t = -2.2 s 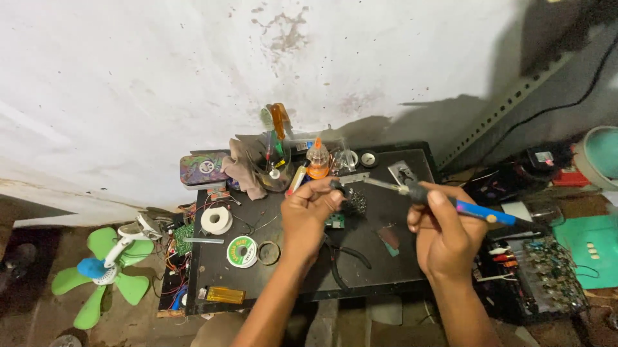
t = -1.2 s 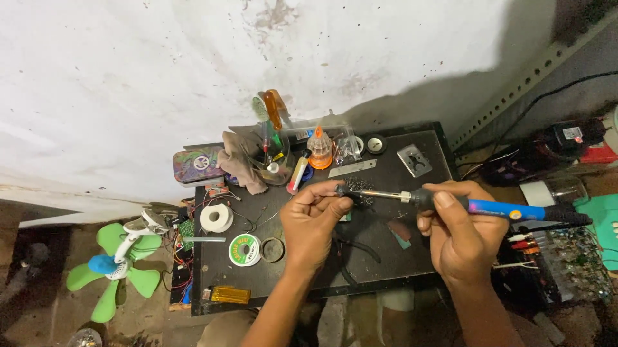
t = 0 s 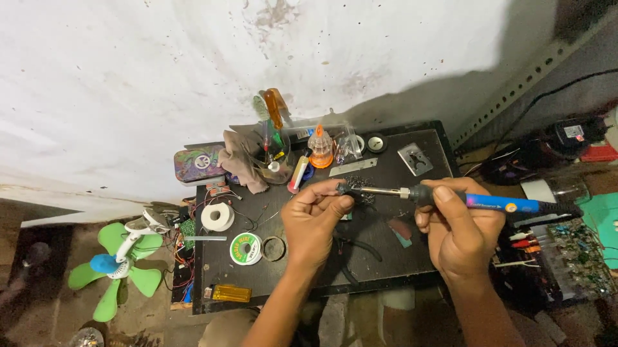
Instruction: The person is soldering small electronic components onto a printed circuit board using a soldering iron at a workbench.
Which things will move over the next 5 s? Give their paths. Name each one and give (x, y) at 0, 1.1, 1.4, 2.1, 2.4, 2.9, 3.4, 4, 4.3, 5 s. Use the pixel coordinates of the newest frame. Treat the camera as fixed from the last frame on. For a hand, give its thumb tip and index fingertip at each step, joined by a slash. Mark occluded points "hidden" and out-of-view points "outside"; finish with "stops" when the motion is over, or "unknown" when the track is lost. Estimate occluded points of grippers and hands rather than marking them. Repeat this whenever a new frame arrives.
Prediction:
small black connector with metal pins: (343, 189) (347, 190) (333, 179) (336, 185) stops
left hand: (350, 199)/(342, 185) (345, 193)/(346, 184) (340, 191)/(335, 169) (345, 195)/(344, 183) (348, 197)/(347, 185) stops
right hand: (439, 192)/(426, 188) (451, 184)/(440, 172) (444, 191)/(435, 176) (438, 196)/(427, 187) (439, 195)/(427, 189) (435, 194)/(425, 189) stops

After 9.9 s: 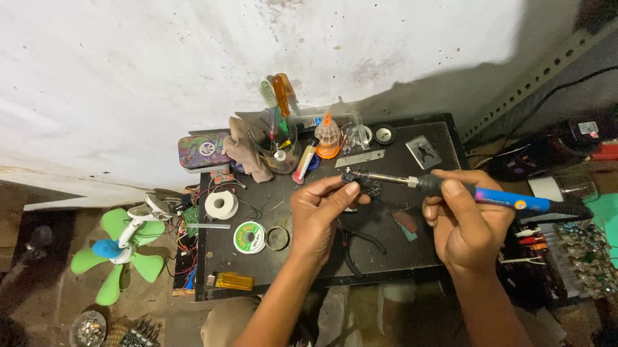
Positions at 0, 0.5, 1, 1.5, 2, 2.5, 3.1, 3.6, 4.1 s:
blue-handled soldering iron: (464, 193) (463, 193) (460, 192) (460, 192) (460, 193) (459, 192) (459, 194) (459, 193) (480, 190)
right hand: (448, 185)/(437, 180) (448, 184)/(436, 179) (444, 183)/(434, 179) (443, 184)/(433, 180) (443, 184)/(433, 180) (443, 184)/(434, 179) (443, 186)/(434, 181) (445, 184)/(433, 179) (467, 181)/(454, 177)

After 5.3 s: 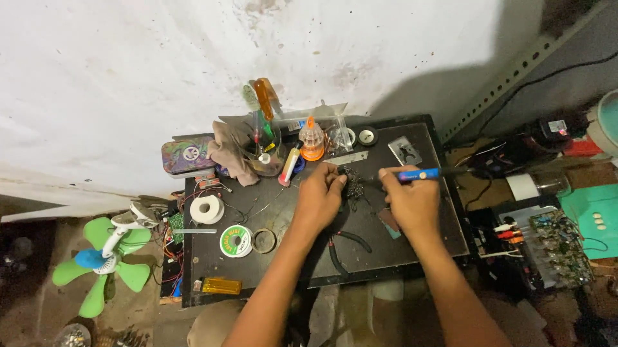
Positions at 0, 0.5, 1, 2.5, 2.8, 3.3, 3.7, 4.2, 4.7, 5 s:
blue-handled soldering iron: (400, 176) (461, 184) (452, 199) (447, 197) (444, 197) (443, 197) (440, 198) (450, 194) stops
small black connector with metal pins: (342, 171) (345, 169) (333, 176) (333, 175) (332, 176) (332, 174) (332, 173) (331, 178) (334, 185) (333, 184)
left hand: (339, 178)/(341, 175) (349, 178)/(345, 170) (338, 187)/(335, 175) (339, 187)/(334, 175) (339, 186)/(334, 177) (339, 186)/(333, 176) (337, 185)/(331, 175) (328, 180)/(333, 161) (325, 183)/(337, 167) (324, 184)/(338, 168)
right hand: (381, 174)/(382, 176) (439, 174)/(434, 165) (429, 193)/(421, 182) (426, 191)/(420, 179) (422, 190)/(416, 180) (421, 189)/(416, 179) (417, 190)/(412, 180) (428, 185)/(426, 177) stops

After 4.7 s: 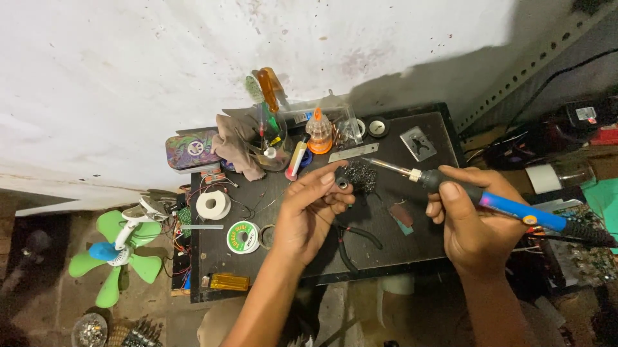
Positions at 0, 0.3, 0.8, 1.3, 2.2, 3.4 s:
blue-handled soldering iron: (470, 194) (472, 193) (464, 188) (432, 198) (427, 202) (441, 203)
small black connector with metal pins: (342, 181) (341, 180) (354, 183) (374, 195) (377, 207) (374, 208)
left hand: (332, 179)/(344, 162) (331, 180)/(346, 162) (359, 194)/(357, 174) (376, 201)/(375, 184) (372, 210)/(377, 199) (364, 206)/(371, 199)
right hand: (447, 184)/(445, 174) (448, 183)/(446, 171) (441, 179)/(449, 151) (397, 197)/(412, 167) (390, 198)/(402, 174) (401, 200)/(417, 172)

